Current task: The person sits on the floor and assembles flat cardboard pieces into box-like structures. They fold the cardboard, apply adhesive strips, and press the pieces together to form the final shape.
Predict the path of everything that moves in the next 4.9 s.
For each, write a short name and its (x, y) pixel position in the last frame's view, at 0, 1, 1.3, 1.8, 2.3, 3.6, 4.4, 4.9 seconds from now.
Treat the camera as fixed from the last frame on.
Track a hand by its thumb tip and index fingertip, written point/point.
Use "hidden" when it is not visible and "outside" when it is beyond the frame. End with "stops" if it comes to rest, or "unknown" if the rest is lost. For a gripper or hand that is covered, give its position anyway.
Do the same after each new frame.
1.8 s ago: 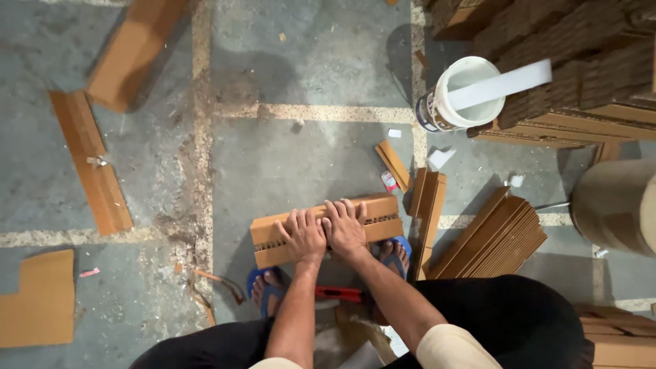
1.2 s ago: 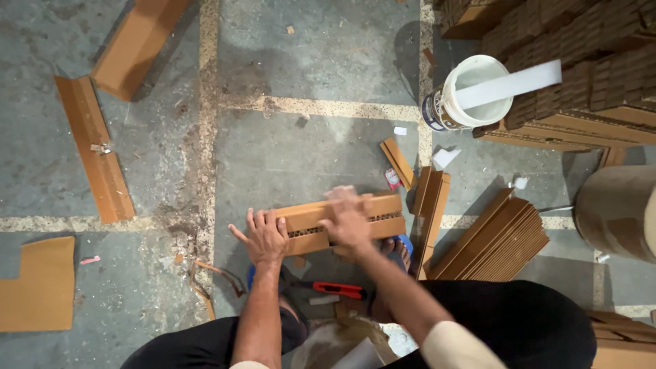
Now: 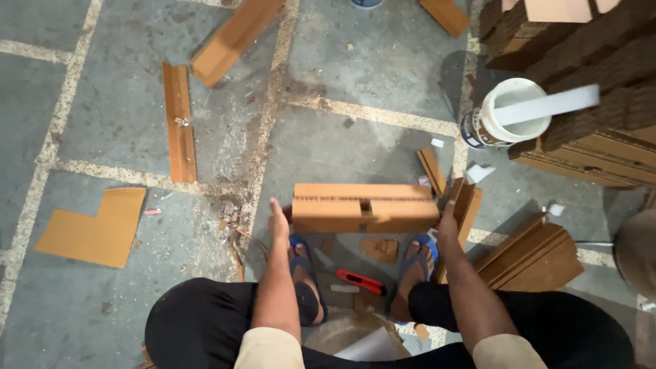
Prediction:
long cardboard block assembly: (365, 208) (376, 199) (374, 201) (378, 210) (381, 205) (384, 177) (383, 249) (383, 249)
notched folded cardboard strip: (443, 14) (443, 14) (443, 14) (443, 14) (443, 14) (429, 34) (386, 171) (358, 225)
left hand: (273, 201)/(290, 212) (342, 209)/(349, 187) (336, 221)/(346, 185) (377, 242)/(366, 201) (375, 225)/(357, 190) (366, 183)/(350, 161) (377, 183)/(380, 174) (369, 212)/(368, 211)
right hand: (450, 197)/(428, 208) (398, 225)/(404, 190) (394, 228)/(402, 191) (377, 242)/(388, 202) (378, 230)/(391, 205) (407, 108)/(424, 103) (379, 217)/(376, 190) (363, 241)/(363, 230)

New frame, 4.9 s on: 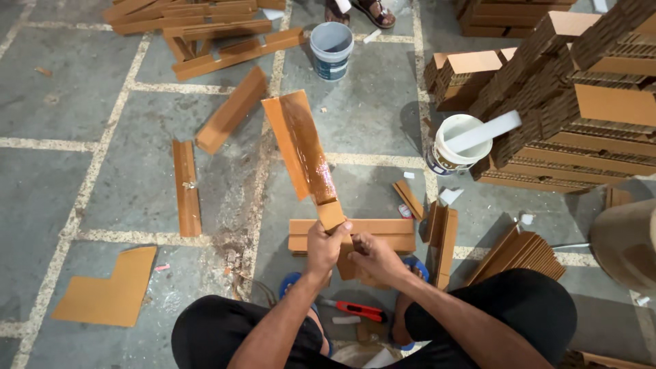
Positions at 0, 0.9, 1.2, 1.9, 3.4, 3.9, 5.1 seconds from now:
notched folded cardboard strip: (322, 195) (385, 216) (360, 220) (357, 232) (321, 190) (368, 223) (354, 251)
left hand: (347, 223)/(346, 224) (375, 266)/(367, 232) (356, 236)/(349, 198) (358, 229)/(355, 217) (345, 218)/(338, 206) (351, 231)/(373, 249) (280, 213)/(266, 207)
right hand: (350, 257)/(348, 247) (379, 221)/(388, 186) (359, 249)/(360, 219) (361, 248)/(363, 235) (356, 262)/(355, 246) (383, 226)/(391, 200) (373, 271)/(369, 248)

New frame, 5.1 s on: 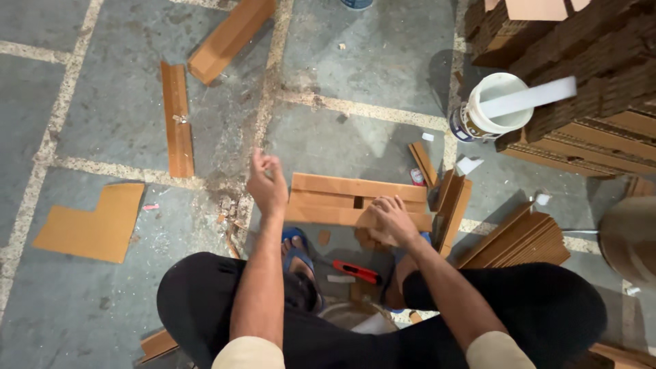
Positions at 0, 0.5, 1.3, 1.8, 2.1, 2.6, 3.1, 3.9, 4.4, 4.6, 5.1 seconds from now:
notched folded cardboard strip: (357, 213) (351, 213) (355, 216) (358, 217) (365, 214) (352, 201) (353, 202) (355, 206) (354, 208) (355, 208) (356, 202)
left hand: (275, 160)/(259, 149) (329, 233)/(335, 191) (330, 212)/(344, 186) (336, 212)/(348, 188) (351, 228)/(349, 187) (299, 197)/(280, 190) (299, 198)/(284, 192) (300, 201)/(283, 194) (340, 223)/(348, 176) (339, 218)/(347, 175) (340, 213)/(351, 174)
right hand: (372, 229)/(371, 205) (366, 229)/(367, 204) (365, 232)/(369, 199) (370, 231)/(372, 191) (371, 228)/(378, 190) (407, 208)/(421, 202) (407, 210)/(422, 204) (407, 213)/(425, 206) (372, 224)/(378, 178) (371, 221)/(377, 178) (373, 216)/(384, 175)

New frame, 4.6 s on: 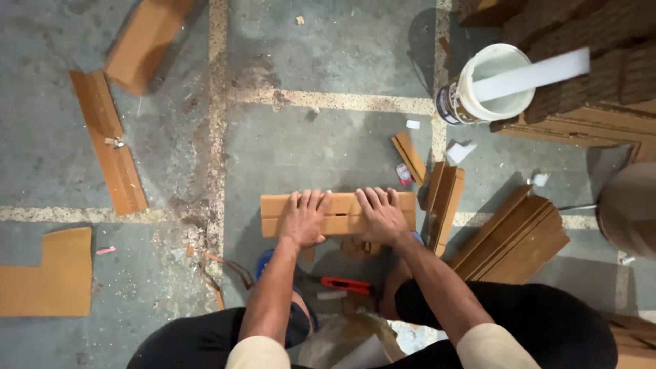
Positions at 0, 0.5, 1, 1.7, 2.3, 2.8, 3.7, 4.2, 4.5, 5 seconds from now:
long cardboard block assembly: (339, 207) (339, 200) (343, 194) (346, 191) (339, 188) (342, 194) (331, 205) (335, 210) (344, 205) (337, 197)
notched folded cardboard strip: (339, 224) (339, 217) (344, 210) (347, 207) (339, 205) (341, 211) (331, 221) (336, 226) (346, 221) (338, 212)
left hand: (323, 237)/(327, 190) (324, 229)/(330, 187) (323, 204)/(330, 181) (328, 206)/(334, 180) (282, 201)/(290, 173) (303, 227)/(306, 181) (322, 238)/(323, 191) (324, 238)/(324, 194) (331, 235)/(331, 190) (358, 173)/(353, 167)
right hand: (359, 236)/(360, 188) (360, 229)/(368, 184) (381, 217)/(387, 177) (365, 221)/(360, 176) (360, 217)/(359, 170) (357, 223)/(356, 177) (373, 229)/(380, 183) (370, 234)/(378, 188) (359, 237)/(356, 188) (359, 221)/(356, 181)

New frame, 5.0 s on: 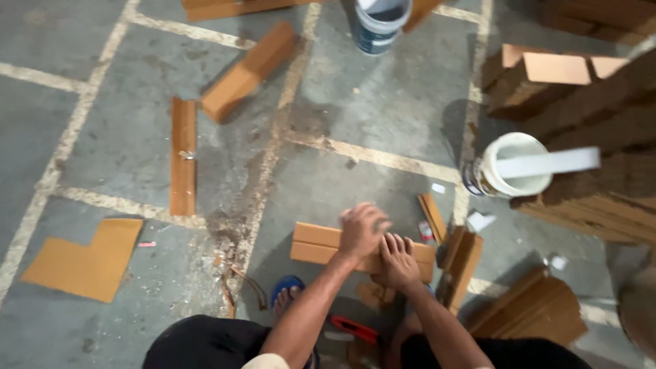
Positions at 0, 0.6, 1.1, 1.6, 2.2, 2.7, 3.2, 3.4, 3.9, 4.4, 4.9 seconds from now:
left hand: (390, 222)/(386, 217) (420, 292)/(436, 290) (411, 291)/(427, 283) (379, 243)/(379, 194) (332, 270)/(349, 236) (314, 260)/(322, 225) (320, 262)/(328, 219) (351, 271)/(360, 225) (356, 269)/(364, 227) (318, 247)/(328, 226) (327, 264)/(337, 221)
right hand: (379, 274)/(382, 235) (385, 277)/(392, 233) (380, 281)/(386, 234) (379, 280)/(386, 238) (379, 284)/(385, 238) (401, 279)/(412, 237) (398, 278)/(409, 231) (379, 278)/(390, 231) (380, 277)/(387, 231) (404, 287)/(416, 243) (392, 276)/(403, 228)

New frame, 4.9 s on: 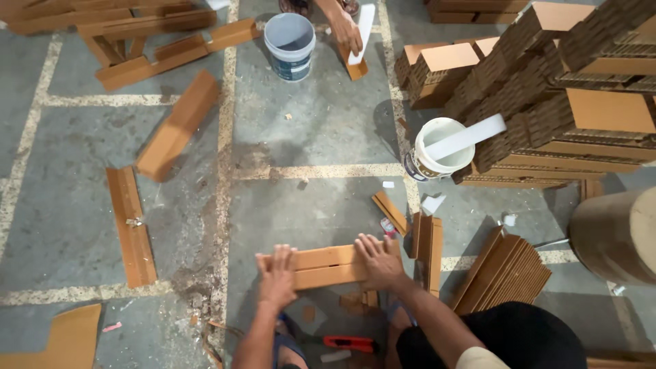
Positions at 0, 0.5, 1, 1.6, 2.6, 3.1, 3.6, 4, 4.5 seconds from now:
long cardboard block assembly: (328, 260) (332, 260) (328, 264) (326, 266) (333, 259) (333, 283) (331, 282) (334, 280) (337, 270)
notched folded cardboard strip: (330, 275) (334, 275) (330, 278) (328, 280) (333, 274) (331, 270) (329, 267) (332, 265) (336, 254)
left hand: (296, 295)/(295, 250) (313, 277)/(312, 245) (276, 291)/(279, 253) (278, 293)/(277, 254) (295, 292)/(291, 247) (277, 284)/(251, 269) (275, 278)/(254, 270) (326, 248)/(319, 236) (335, 245)/(328, 234)
right hand: (360, 287)/(358, 238) (352, 287)/(349, 240) (372, 282)/(371, 240) (371, 286)/(370, 241) (372, 282)/(376, 240) (381, 270)/(400, 239) (380, 267)/(392, 251) (338, 252)/(342, 233) (336, 242)/(339, 223)

